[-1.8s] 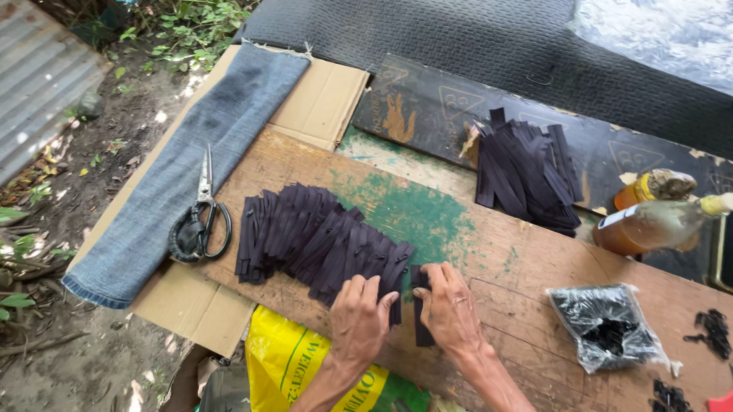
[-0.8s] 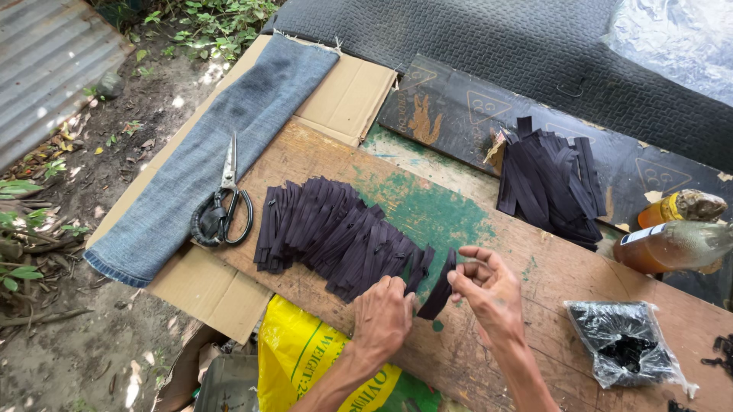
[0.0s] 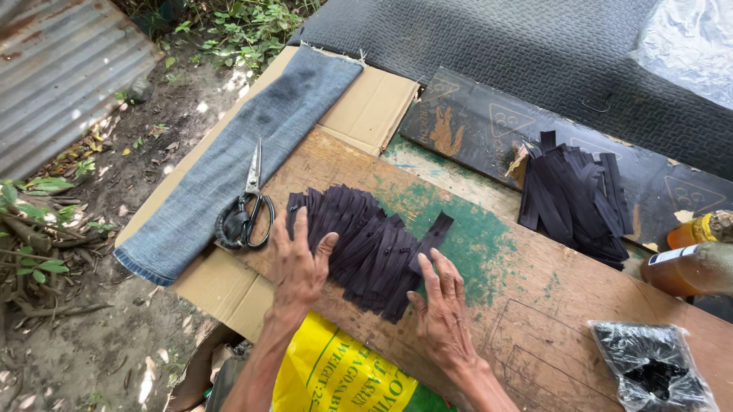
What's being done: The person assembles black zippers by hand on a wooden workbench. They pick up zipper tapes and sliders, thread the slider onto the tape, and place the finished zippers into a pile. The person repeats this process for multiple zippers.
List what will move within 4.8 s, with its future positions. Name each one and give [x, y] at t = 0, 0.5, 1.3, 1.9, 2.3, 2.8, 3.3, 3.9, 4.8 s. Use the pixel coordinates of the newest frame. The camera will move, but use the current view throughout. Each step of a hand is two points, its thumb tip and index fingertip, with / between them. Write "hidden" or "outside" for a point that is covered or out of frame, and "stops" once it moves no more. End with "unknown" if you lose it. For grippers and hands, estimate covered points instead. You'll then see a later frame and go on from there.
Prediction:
pile of finished black zippers: [353, 246] [352, 250] [354, 241] [340, 226] [341, 235] stops
bundle of black zipper tapes: [575, 198] [575, 198] [575, 198] [575, 198] [575, 198] [613, 205] [586, 189] [538, 220] [547, 261]
left hand: [335, 236]/[303, 209] [349, 234]/[317, 203] [398, 270]/[390, 262] [351, 230]/[332, 193] [338, 224]/[320, 181] [601, 205]/[542, 195] [638, 206]/[567, 203] [567, 212]/[564, 212] [582, 260]/[581, 264]
right hand: [412, 295]/[425, 260] [442, 266]/[439, 260] [419, 309]/[427, 274] [341, 266]/[377, 228] [403, 291]/[427, 248] [651, 212]/[704, 198] [603, 214]/[604, 196] [643, 225]/[619, 222] [576, 316]/[553, 313]

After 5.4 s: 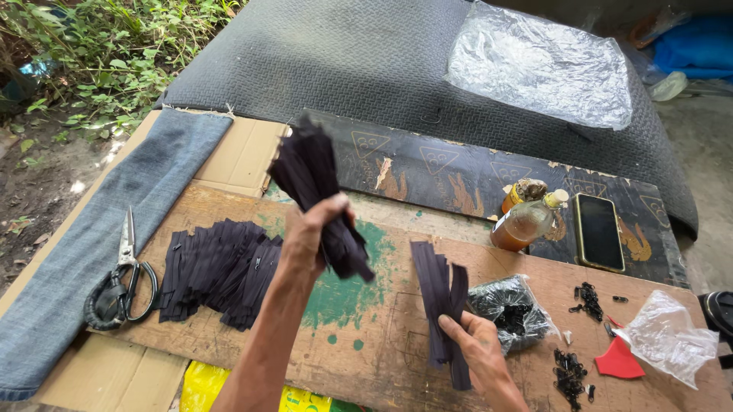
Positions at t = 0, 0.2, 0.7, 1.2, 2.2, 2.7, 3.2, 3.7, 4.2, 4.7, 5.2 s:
pile of finished black zippers: [223, 272] [223, 272] [223, 272] [223, 272] [228, 264] [234, 243] [229, 228] stops
bundle of black zipper tapes: [321, 200] [385, 275] [418, 294] [414, 291] [409, 285] [409, 285] [409, 285] [409, 285] [428, 297] [425, 300] [429, 303]
left hand: [341, 202]/[345, 202] [398, 274]/[399, 275] [412, 283]/[385, 256] [420, 298]/[391, 264] [235, 277]/[192, 250] [241, 263]/[205, 231] [237, 240]/[202, 212] [293, 274]/[276, 244] [401, 273]/[391, 256] [395, 295]/[384, 279] [398, 323]/[390, 315]
right hand: [440, 320]/[433, 320] [434, 314]/[435, 327] [444, 305]/[450, 293] [426, 315]/[436, 285] [362, 288]/[354, 270] [247, 296]/[257, 251] [241, 273]/[251, 227] [413, 217]/[408, 211] [420, 227]/[415, 227] [459, 299]/[466, 280] [475, 333]/[479, 313]

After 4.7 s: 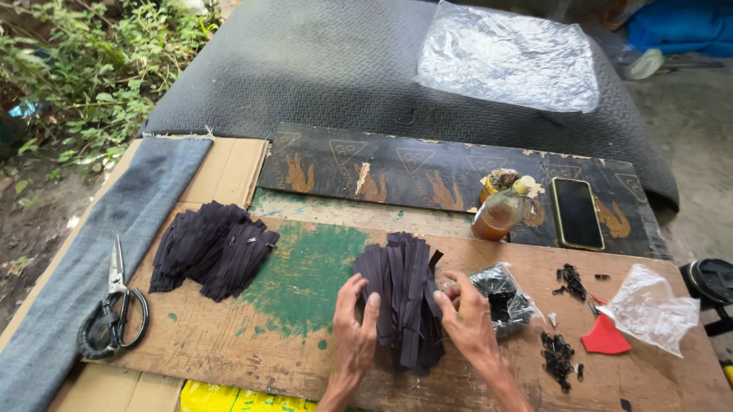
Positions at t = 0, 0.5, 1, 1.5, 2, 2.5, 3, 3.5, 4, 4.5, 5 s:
pile of finished black zippers: [213, 248] [213, 248] [213, 248] [213, 248] [213, 248] [213, 248] [213, 248] [213, 248] [213, 248] [213, 248] [196, 240]
bundle of black zipper tapes: [402, 298] [405, 300] [405, 300] [405, 300] [401, 278] [389, 271] [386, 283] [386, 283] [386, 283] [383, 286] [380, 288]
black zipper tape: hidden hidden [415, 323] [384, 322] [381, 339] [378, 352] [376, 364] [371, 370] [362, 354] [294, 290] [239, 239]
handful of black zipper sliders: hidden hidden hidden hidden hidden [501, 324] [465, 349] stops
left hand: [374, 295]/[365, 281] [381, 322]/[373, 315] [399, 360]/[393, 375] [374, 370]/[362, 377] [427, 330]/[427, 308] [416, 316]/[415, 295] [384, 340]/[394, 330] [377, 347]/[384, 339] [369, 351]/[374, 344] [364, 283]/[353, 262] [247, 251]/[213, 223]
right hand: [438, 294]/[445, 275] [457, 325]/[460, 306] [494, 324]/[486, 315] [486, 308]/[500, 280] [490, 309]/[490, 292] [502, 328]/[493, 320] [529, 367]/[524, 344] [492, 361]/[496, 336] [444, 357]/[446, 330] [403, 296]/[412, 269] [407, 300]/[416, 276]

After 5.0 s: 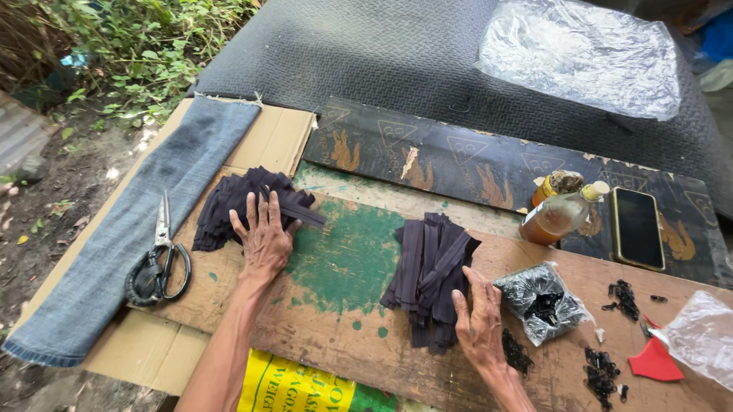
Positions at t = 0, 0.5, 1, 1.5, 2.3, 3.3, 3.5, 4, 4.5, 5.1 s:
black zipper tape: [292, 209] [287, 202] [454, 359] [490, 374] [488, 375] [457, 388] [459, 386] [470, 393] [476, 400] [473, 399]
left hand: [298, 223]/[269, 191] [303, 208]/[259, 177] [461, 338]/[461, 338] [488, 352]/[483, 338] [487, 343]/[487, 343] [465, 355]/[467, 355] [467, 358]/[469, 362] [478, 362]/[482, 364] [487, 371]/[490, 376] [487, 375]/[486, 379]
right hand: [457, 291]/[466, 268] [476, 305]/[475, 283] [499, 330]/[483, 318] [502, 349]/[497, 339] [508, 344]/[501, 338] [513, 374]/[500, 364] [501, 367]/[496, 365] [509, 367]/[504, 355] [507, 369]/[501, 354] [501, 374]/[496, 364]

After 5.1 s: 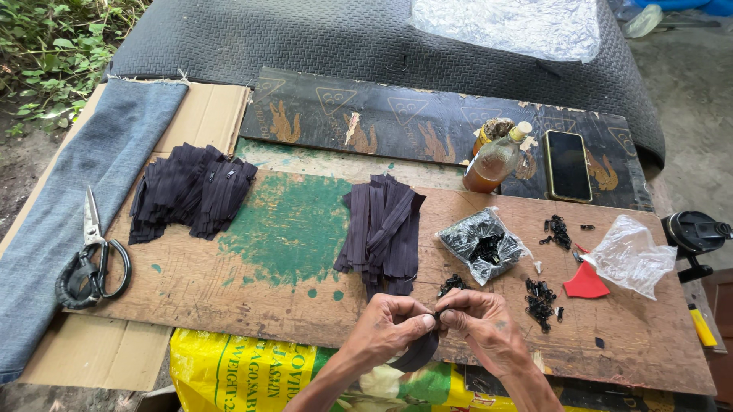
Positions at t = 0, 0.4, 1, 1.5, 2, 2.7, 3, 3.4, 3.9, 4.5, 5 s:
black zipper tape: [423, 344] [422, 340] [424, 327] [428, 331] stops
left hand: [432, 320]/[434, 325] [428, 313]/[431, 314] [421, 300]/[424, 307] [425, 314]/[431, 317] [426, 317]/[428, 322] [427, 308]/[433, 308] [426, 307]/[432, 307] [425, 307]/[431, 308] [431, 307]/[431, 311] [430, 307]/[434, 311] [430, 304]/[428, 311]
right hand: [446, 318]/[442, 310] [437, 312]/[432, 306] [440, 310]/[438, 278] [442, 324]/[440, 290] [445, 331]/[435, 322] [443, 318]/[440, 299] [441, 318]/[438, 299] [441, 317]/[437, 302] [442, 313]/[439, 305] [444, 315]/[445, 305] [438, 310]/[437, 312]

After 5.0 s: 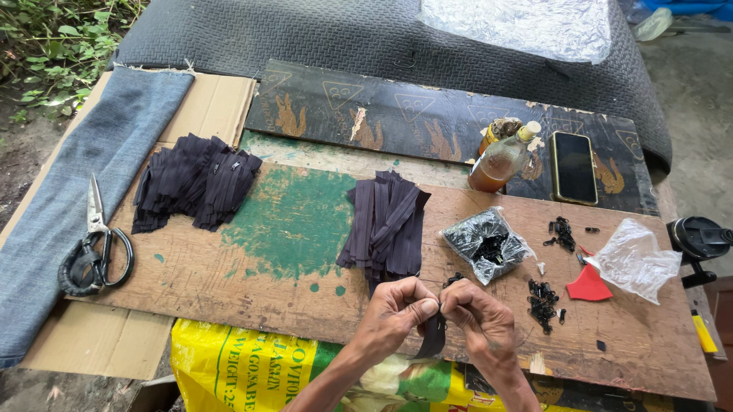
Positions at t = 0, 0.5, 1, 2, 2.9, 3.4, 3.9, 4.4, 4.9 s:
black zipper tape: [435, 331] [431, 325] [422, 317] [416, 325] [302, 299] stops
black zipper tape: hidden hidden hidden hidden [397, 222] [414, 310] [430, 321] [429, 325] [424, 320]
black zipper slider: [441, 306] [435, 309] [425, 304] [420, 306] [304, 269] stops
left hand: [436, 302]/[434, 309] [433, 293]/[435, 300] [424, 279]/[425, 291] [413, 277]/[414, 288] [382, 313]/[384, 299] [405, 289]/[412, 281] [436, 319]/[440, 309] [432, 296]/[434, 292] [430, 296]/[432, 292]
right hand: [443, 309]/[443, 310] [437, 319]/[439, 304] [419, 317]/[428, 294] [433, 307]/[423, 304] [390, 228]/[411, 214] [418, 336]/[425, 315] [449, 297]/[445, 288] [443, 302]/[440, 296] [448, 292]/[444, 288]

